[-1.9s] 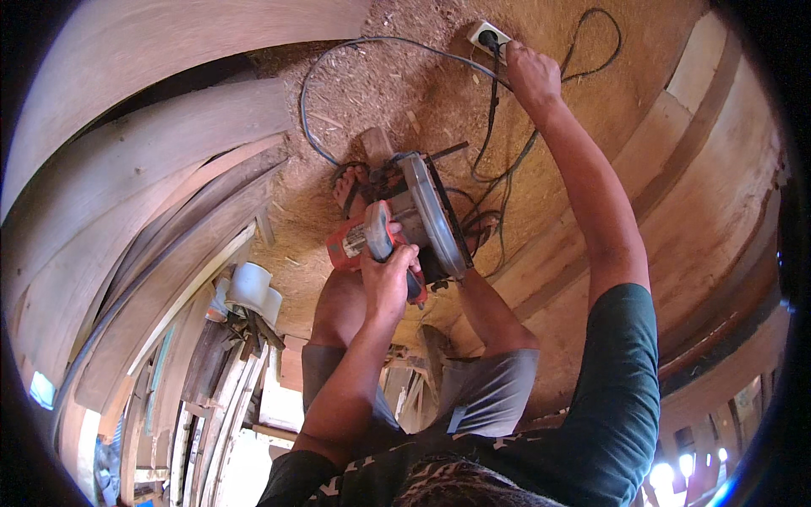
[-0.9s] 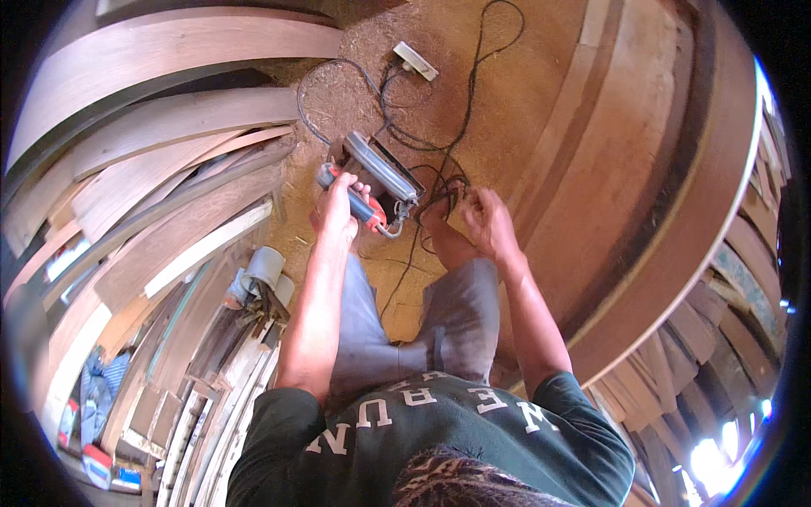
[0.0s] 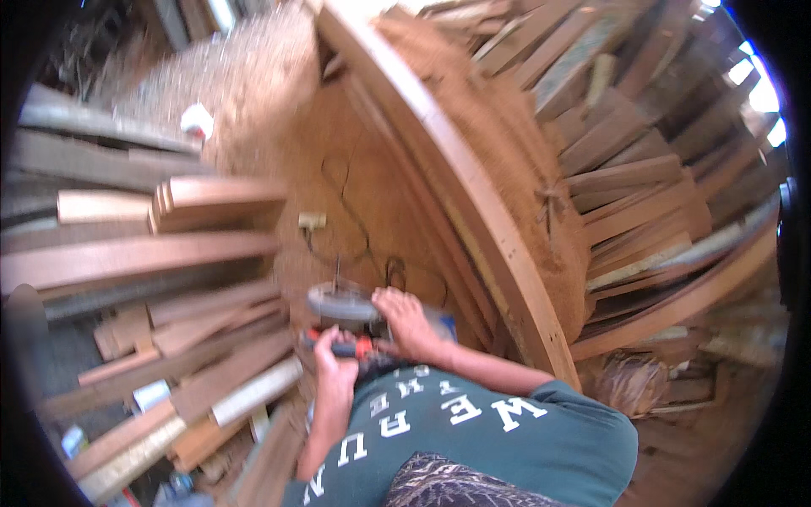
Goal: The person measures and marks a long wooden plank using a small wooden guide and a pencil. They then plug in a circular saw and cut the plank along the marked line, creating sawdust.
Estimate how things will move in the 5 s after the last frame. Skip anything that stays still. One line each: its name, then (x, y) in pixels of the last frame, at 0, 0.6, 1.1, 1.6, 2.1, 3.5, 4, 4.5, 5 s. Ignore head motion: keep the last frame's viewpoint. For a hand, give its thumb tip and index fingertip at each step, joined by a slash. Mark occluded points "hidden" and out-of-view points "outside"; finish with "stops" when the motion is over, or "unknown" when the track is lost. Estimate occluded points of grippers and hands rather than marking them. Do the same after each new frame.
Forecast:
red and grey circular saw: (345, 322) (359, 373) (407, 404) (464, 424) (469, 429) (522, 454) (488, 453) (522, 459) (619, 473)
metal try square: hidden hidden hidden (585, 449) (578, 434) (587, 431) stops
black power cord: (367, 251) (367, 251) (367, 251) (367, 251) (367, 251) (367, 251) (367, 251) (367, 251) (517, 459)
left hand: (336, 327)/(332, 334) (334, 363)/(330, 368) (380, 393)/(382, 400) (453, 411)/(449, 416) (464, 421)/(459, 421) (512, 455)/(515, 449) (509, 458)/(495, 445) (441, 463)/(433, 449) (532, 448)/(521, 440)
right hand: (379, 341)/(377, 296) (398, 386)/(408, 348) (508, 434)/(519, 419) (498, 455)/(503, 444) (556, 442)/(561, 444) (517, 469)/(517, 450) (485, 453)/(482, 444) (522, 473)/(520, 458) (629, 487)/(634, 473)

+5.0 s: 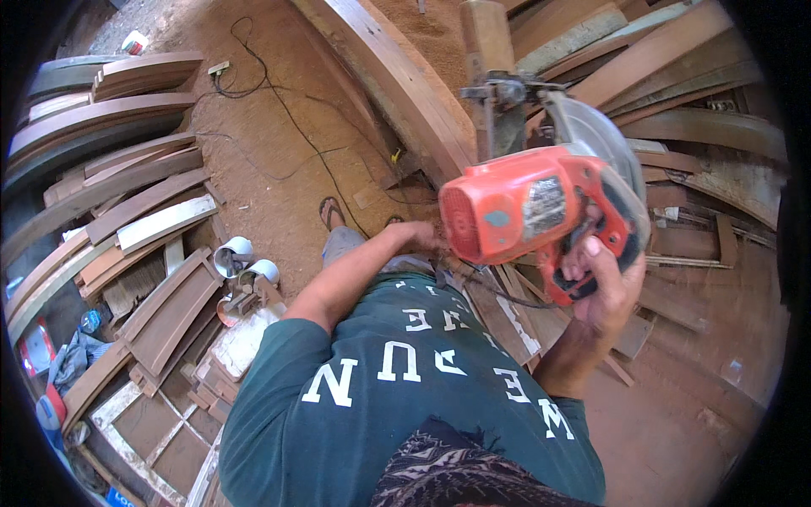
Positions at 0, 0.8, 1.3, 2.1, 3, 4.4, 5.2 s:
red and grey circular saw: (545, 196) (485, 224) (471, 219) (458, 198) (446, 182) (429, 158) (420, 146)
black power cord: (337, 188) (352, 176) (292, 139) stops
left hand: (443, 252)/(432, 245) (390, 209)/(396, 206) (419, 195)/(413, 205) (406, 179)/(401, 190) (400, 164)/(395, 177) (385, 143)/(382, 159) (377, 134)/(375, 148)
right hand: (590, 243)/(592, 208) (497, 245)/(502, 231) (488, 237)/(493, 226) (478, 215)/(484, 205) (466, 197)/(472, 188) (447, 169)/(452, 160) (435, 156)/(441, 146)

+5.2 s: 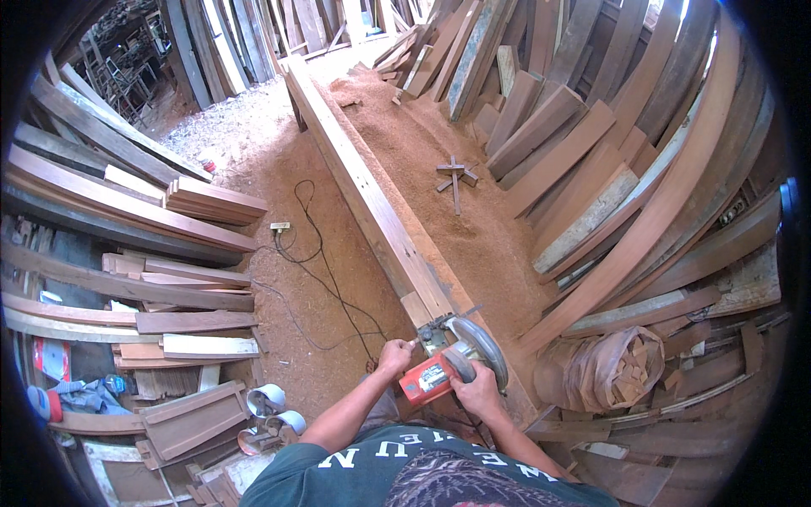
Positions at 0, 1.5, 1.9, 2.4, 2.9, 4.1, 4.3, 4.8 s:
red and grey circular saw: (446, 360) (431, 341) (424, 336) (419, 332) (417, 326) (404, 304) (402, 300) (400, 287)
left hand: (413, 342)/(410, 352) (400, 324)/(399, 336) (395, 319)/(395, 331) (390, 317)/(390, 328) (388, 309)/(387, 320) (374, 287)/(375, 300) (375, 285)/(374, 297) (373, 275)/(372, 288)
right hand: (452, 377)/(460, 367) (436, 354)/(444, 347) (431, 348)/(437, 340) (424, 339)/(432, 331) (420, 332)/(428, 325) (404, 305)/(411, 299) (402, 300)/(410, 293) (399, 283)/(406, 278)

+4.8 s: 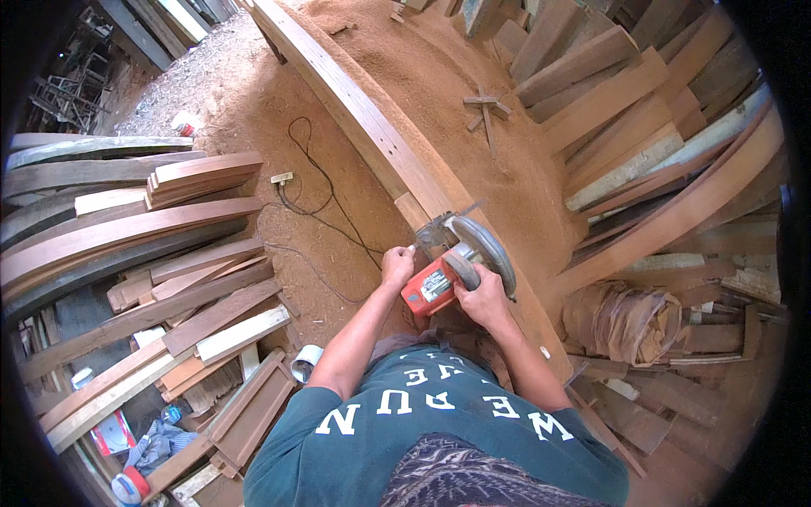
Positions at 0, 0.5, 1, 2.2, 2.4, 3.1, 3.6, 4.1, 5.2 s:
red and grey circular saw: (450, 266) (446, 258) (440, 245) (418, 219) (413, 214) (402, 203) (398, 197) (391, 189) (381, 174)
left hand: (412, 245)/(411, 257) (410, 237)/(409, 249) (405, 227)/(404, 239) (385, 204)/(386, 217) (382, 201)/(383, 214) (372, 192)/(374, 204) (368, 187)/(370, 199) (364, 181)/(365, 194) (354, 168)/(356, 180)
right hand: (458, 281)/(463, 270) (452, 267)/(458, 255) (445, 254)/(450, 243) (420, 224)/(426, 213) (415, 219)/(422, 209) (402, 205)/(410, 197) (395, 196)/(405, 190) (390, 188)/(397, 181) (377, 171)/(383, 163)

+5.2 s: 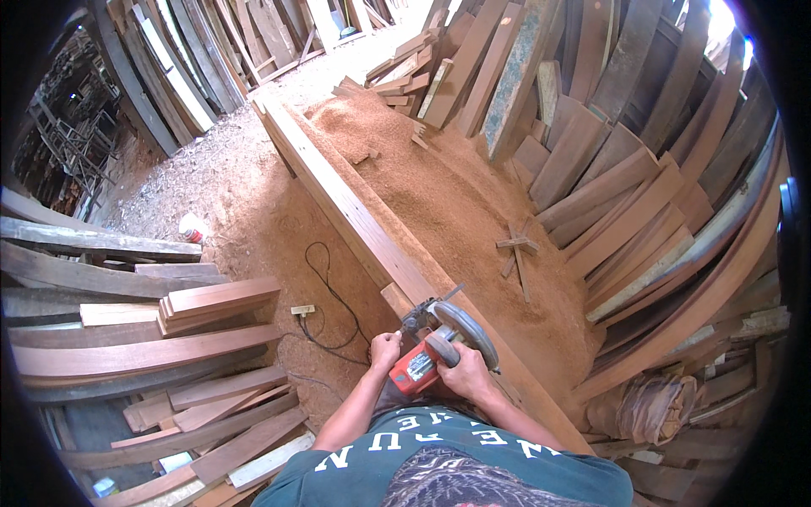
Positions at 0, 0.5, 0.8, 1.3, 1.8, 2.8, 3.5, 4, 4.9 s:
red and grey circular saw: (433, 347) (427, 342) (424, 338) (417, 333) (410, 329) (403, 316) (395, 307) (389, 299) (381, 285)
left hand: (399, 331)/(399, 340) (393, 325)/(394, 335) (390, 322)/(391, 332) (384, 318)/(385, 329) (380, 314)/(381, 325) (372, 302)/(375, 312) (366, 293)/(369, 305) (361, 287)/(364, 300) (354, 274)/(356, 287)
right hand: (441, 361)/(444, 350) (434, 354)/(437, 343) (428, 349)/(435, 341) (420, 344)/(427, 335) (412, 338)/(419, 328) (402, 324)/(408, 315) (392, 312)/(399, 304) (386, 304)/(392, 296) (375, 286)/(381, 278)

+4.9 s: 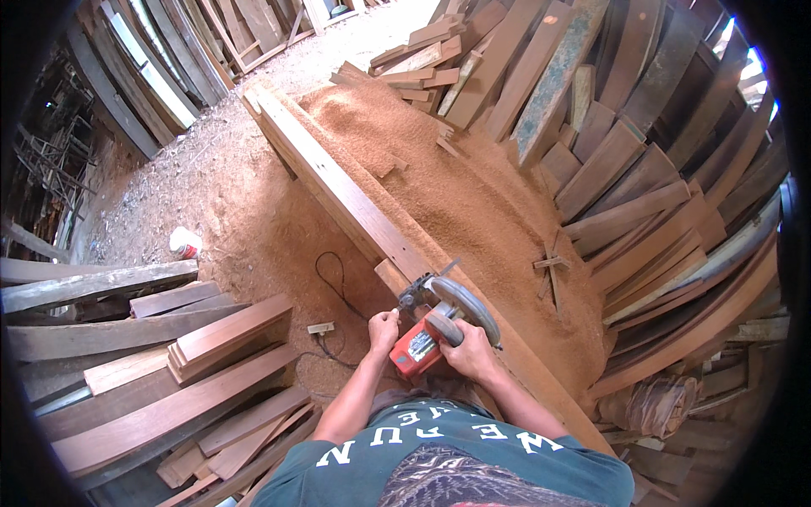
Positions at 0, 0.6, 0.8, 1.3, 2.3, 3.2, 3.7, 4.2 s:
red and grey circular saw: (435, 327) (425, 317) (422, 313) (412, 303) (391, 287) (377, 279) (369, 270) (362, 263)
left hand: (395, 308)/(397, 320) (388, 299)/(389, 312) (385, 296)/(387, 308) (377, 288)/(379, 300) (359, 274)/(362, 287) (348, 268)/(351, 280) (342, 258)/(345, 272) (337, 254)/(340, 268)
right hand: (443, 341)/(446, 329) (433, 328)/(436, 316) (429, 324)/(432, 313) (418, 313)/(422, 302) (390, 295)/(396, 285) (374, 285)/(380, 277) (366, 275)/(372, 267) (357, 266)/(363, 260)

